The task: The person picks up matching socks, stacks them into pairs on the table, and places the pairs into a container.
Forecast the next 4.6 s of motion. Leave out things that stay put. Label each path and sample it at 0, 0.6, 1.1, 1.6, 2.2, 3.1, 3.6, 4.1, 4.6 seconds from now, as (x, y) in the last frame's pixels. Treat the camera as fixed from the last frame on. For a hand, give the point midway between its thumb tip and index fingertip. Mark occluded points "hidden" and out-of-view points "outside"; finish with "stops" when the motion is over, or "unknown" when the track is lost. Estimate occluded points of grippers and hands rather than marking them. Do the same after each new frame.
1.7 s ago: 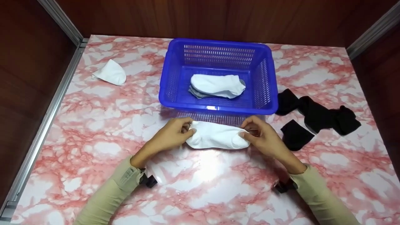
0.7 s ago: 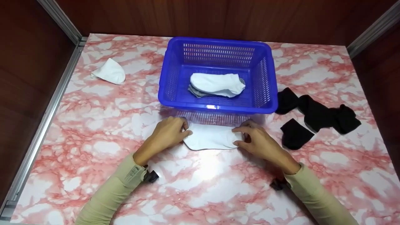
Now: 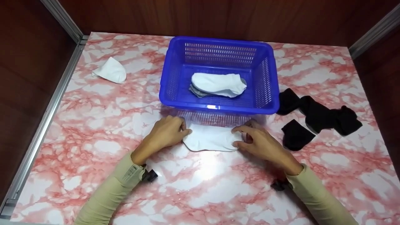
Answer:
white ankle sock: (111, 71) (111, 71) (111, 71) (111, 71) (116, 69) (114, 72) (116, 74) (123, 72) (130, 75)
left hand: (191, 130) (185, 122) (168, 114) (148, 88) (121, 68) (112, 68) (116, 70) (123, 69) (132, 72)
right hand: (236, 135) (247, 129) (267, 98) (272, 79) (269, 71) (268, 66) stops

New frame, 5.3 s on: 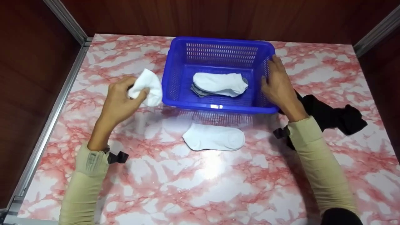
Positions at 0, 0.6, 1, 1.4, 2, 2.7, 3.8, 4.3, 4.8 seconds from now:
white ankle sock: (148, 87) (180, 112) (196, 129) (200, 140) (200, 139) (212, 141) (212, 145) (214, 147) (214, 139)
left hand: (149, 86) (183, 111) (200, 126) (200, 138) (198, 138) (194, 143) (192, 141) (197, 148) (199, 135)
right hand: (269, 67) (270, 65) (262, 84) (235, 122) (213, 146) (237, 145) (241, 142) (240, 150) (237, 132)

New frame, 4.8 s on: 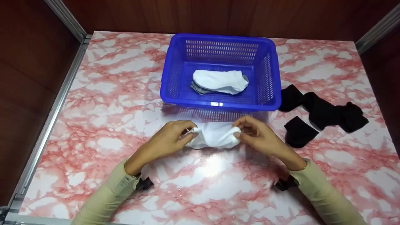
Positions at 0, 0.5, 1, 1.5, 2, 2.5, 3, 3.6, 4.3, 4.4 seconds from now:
left hand: (199, 132) (194, 132) (192, 133) (192, 131) (194, 129) (196, 133) (197, 128) (193, 126) (196, 120) (196, 118)
right hand: (237, 129) (236, 127) (242, 123) (240, 128) (240, 127) (242, 128) (240, 128) (241, 128) (248, 125) (249, 123)

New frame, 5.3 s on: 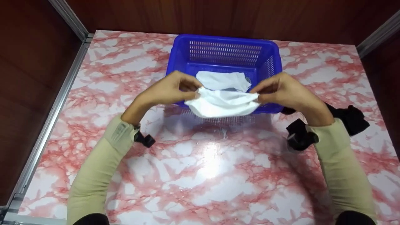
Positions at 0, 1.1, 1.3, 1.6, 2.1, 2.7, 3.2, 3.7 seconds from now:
white ankle sock: (224, 95) (225, 71) (225, 69) (225, 67) hidden hidden hidden hidden
white ankle sock: (222, 107) (224, 75) (223, 75) (224, 73) (222, 78) stops
left hand: (204, 91) (216, 59) (213, 58) (209, 60) (206, 68) (207, 72) (203, 79) (210, 62)
right hand: (255, 96) (247, 63) (247, 63) (249, 65) (246, 75) (243, 75) (242, 76) (246, 65)

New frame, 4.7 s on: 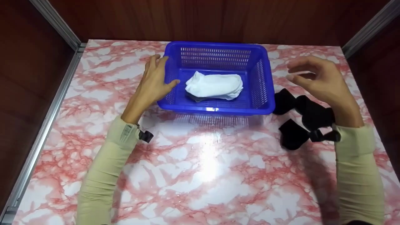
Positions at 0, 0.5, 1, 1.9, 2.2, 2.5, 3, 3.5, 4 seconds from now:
black ankle sock: (284, 101) (284, 101) (282, 102) (285, 100) (288, 98) (293, 96) (282, 110) (248, 128) (221, 141)
left hand: (176, 66) (173, 70) (171, 71) (168, 71) (169, 71) (169, 71) (169, 68) (190, 92) (213, 133)
right hand: (290, 70) (292, 83) (291, 90) (295, 89) (300, 84) (305, 83) (294, 94) (259, 113) (229, 126)

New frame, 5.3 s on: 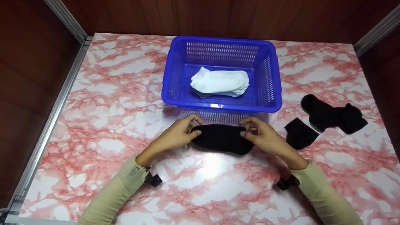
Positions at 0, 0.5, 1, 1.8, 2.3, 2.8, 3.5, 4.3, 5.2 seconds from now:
black ankle sock: (301, 133) (301, 133) (301, 133) (301, 133) (301, 133) (301, 133) (295, 133) (295, 133) (285, 136)
left hand: (204, 127) (208, 126) (209, 135) (210, 132) (212, 117) (201, 92) (186, 64) (177, 63) (176, 63)
right hand: (244, 127) (241, 133) (237, 139) (237, 138) (253, 133) (287, 124) (305, 119) (302, 121) (293, 121)

